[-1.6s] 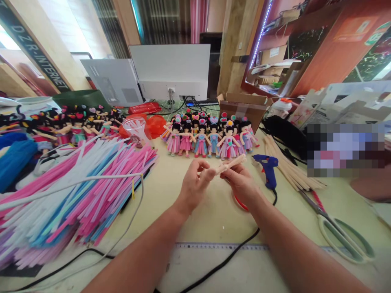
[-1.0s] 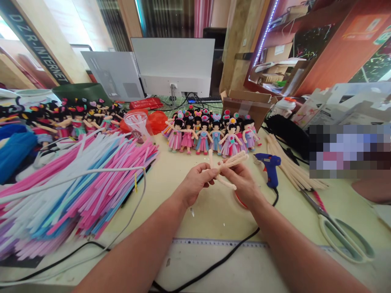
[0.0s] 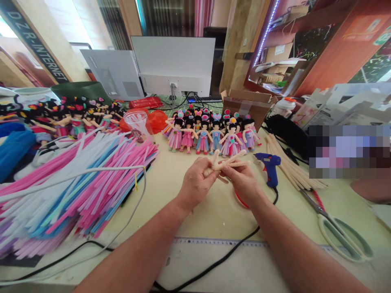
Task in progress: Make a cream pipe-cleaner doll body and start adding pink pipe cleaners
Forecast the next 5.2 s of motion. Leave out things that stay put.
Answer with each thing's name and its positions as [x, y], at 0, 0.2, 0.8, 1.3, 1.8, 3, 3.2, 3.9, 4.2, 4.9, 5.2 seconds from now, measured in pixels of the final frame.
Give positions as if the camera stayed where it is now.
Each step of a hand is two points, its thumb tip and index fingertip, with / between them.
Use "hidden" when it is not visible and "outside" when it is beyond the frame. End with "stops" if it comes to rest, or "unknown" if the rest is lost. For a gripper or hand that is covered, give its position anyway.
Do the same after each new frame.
cream pipe-cleaner doll body: [219, 167] [219, 167] [220, 167] [222, 168] [222, 170] [216, 169] [215, 169] [216, 168] [214, 166] [208, 163] [208, 157]
blue hot glue gun: [270, 164] [270, 164] [270, 164] [270, 164] [270, 164] [270, 164] [270, 164] [270, 164] [270, 164] [276, 160] [277, 159]
left hand: [218, 171]/[214, 173] [218, 171]/[214, 174] [218, 172]/[212, 174] [221, 173]/[216, 176] [222, 169]/[221, 177] [220, 172]/[218, 173] [219, 171]/[216, 171] [218, 171]/[218, 170] [216, 169]/[216, 168] [217, 167]/[211, 164] [217, 160]/[210, 159]

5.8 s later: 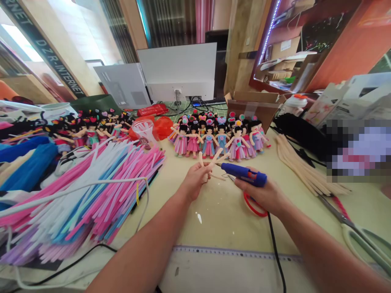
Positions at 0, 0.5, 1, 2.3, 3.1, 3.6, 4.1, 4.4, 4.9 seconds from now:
blue hot glue gun: [247, 175] [249, 175] [248, 175] [248, 175] [248, 174] [248, 174] [248, 175] [248, 175] [273, 161]
right hand: [232, 181]/[240, 183] [232, 180]/[239, 183] [233, 180]/[237, 181] [233, 179]/[233, 178] [233, 179]/[235, 180] [232, 179]/[237, 181] [232, 179]/[237, 181] [233, 179]/[234, 181] [259, 164]/[260, 166]

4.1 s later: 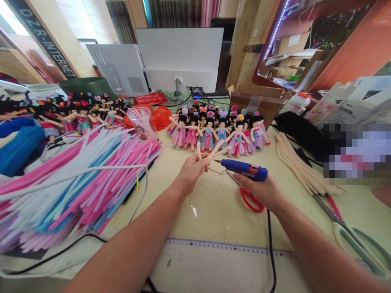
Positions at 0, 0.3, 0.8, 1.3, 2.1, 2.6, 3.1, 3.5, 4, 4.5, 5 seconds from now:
cream pipe-cleaner doll body: [208, 160] [208, 160] [205, 160] [206, 162] [204, 158] [212, 162] [214, 164] [215, 164] [215, 165] [215, 163] [217, 162]
blue hot glue gun: [248, 170] [248, 171] [274, 158] [287, 172] stops
red-handled scissors: [248, 197] [248, 197] [248, 197] [248, 197] [247, 180] [230, 176] [229, 175] [229, 175] [229, 174] [230, 177] [233, 179]
left hand: [213, 159]/[212, 161] [213, 160]/[212, 160] [212, 159]/[209, 159] [214, 160]/[210, 161] [206, 158]/[207, 158] [212, 160]/[216, 161] [215, 162]/[217, 163] [219, 163]/[217, 165] [218, 166]/[215, 165] [220, 163]/[217, 168] [219, 166]/[218, 167]
right hand: [231, 174]/[235, 177] [231, 174]/[232, 176] [259, 161]/[259, 163] [291, 168]/[296, 165] [241, 165]/[239, 162] [229, 171]/[227, 172] [228, 172]/[226, 173] [228, 171]/[226, 173] [227, 170]/[226, 173] [228, 172]/[230, 175] [230, 177]/[232, 180]

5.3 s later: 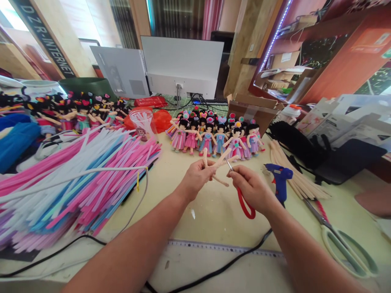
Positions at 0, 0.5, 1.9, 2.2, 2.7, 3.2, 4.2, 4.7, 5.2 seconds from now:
red-handled scissors: [241, 191] [233, 189] [233, 190] [244, 194] [241, 196] [244, 194] [240, 198] [236, 194] [236, 195]

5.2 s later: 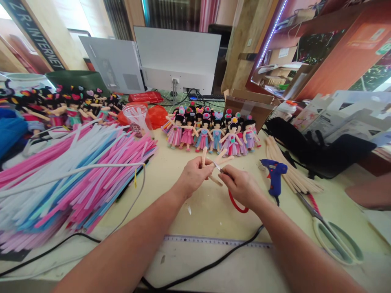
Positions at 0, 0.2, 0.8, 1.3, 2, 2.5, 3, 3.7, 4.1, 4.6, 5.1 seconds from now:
cream pipe-cleaner doll body: [213, 164] [212, 164] [204, 162] [208, 173] [214, 169] [214, 169] [211, 172] [210, 182] stops
red-handled scissors: [231, 190] [233, 188] [248, 183] [261, 187] stops
left hand: [216, 166]/[213, 168] [216, 164]/[213, 167] [211, 161]/[206, 162] [218, 168]/[215, 163] [219, 161]/[214, 168] [219, 167]/[213, 168] [215, 161]/[212, 160] [208, 152]/[209, 169] [208, 152]/[208, 172] [200, 146]/[209, 167] [202, 144]/[209, 170]
right hand: [221, 175]/[225, 181] [222, 173]/[227, 180] [231, 169]/[234, 177] [220, 171]/[215, 171] [212, 174]/[211, 183] [210, 176]/[209, 176] [206, 180]/[208, 187] [202, 194]/[205, 200] [202, 197]/[208, 202] [202, 192]/[208, 198] [202, 195]/[205, 199]

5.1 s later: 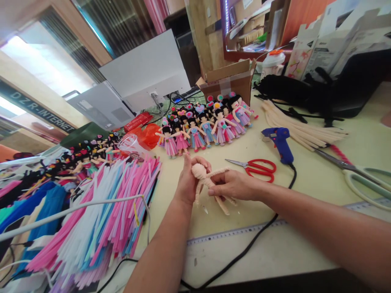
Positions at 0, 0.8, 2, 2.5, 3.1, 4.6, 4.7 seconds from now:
cream pipe-cleaner doll body: [207, 181] [207, 184] [206, 182] [206, 181] [206, 180] [211, 162] [212, 162]
left hand: [186, 150]/[204, 169] [196, 151]/[203, 174] [184, 154]/[204, 172] [181, 155]/[202, 172] [184, 151]/[201, 165] [199, 152]/[208, 162] [206, 156]/[210, 161]
right hand: [208, 195]/[213, 196] [208, 195]/[219, 197] [205, 195]/[216, 197] [205, 194]/[216, 197] [205, 192]/[216, 195] [209, 172]/[213, 173] [209, 171]/[213, 172]

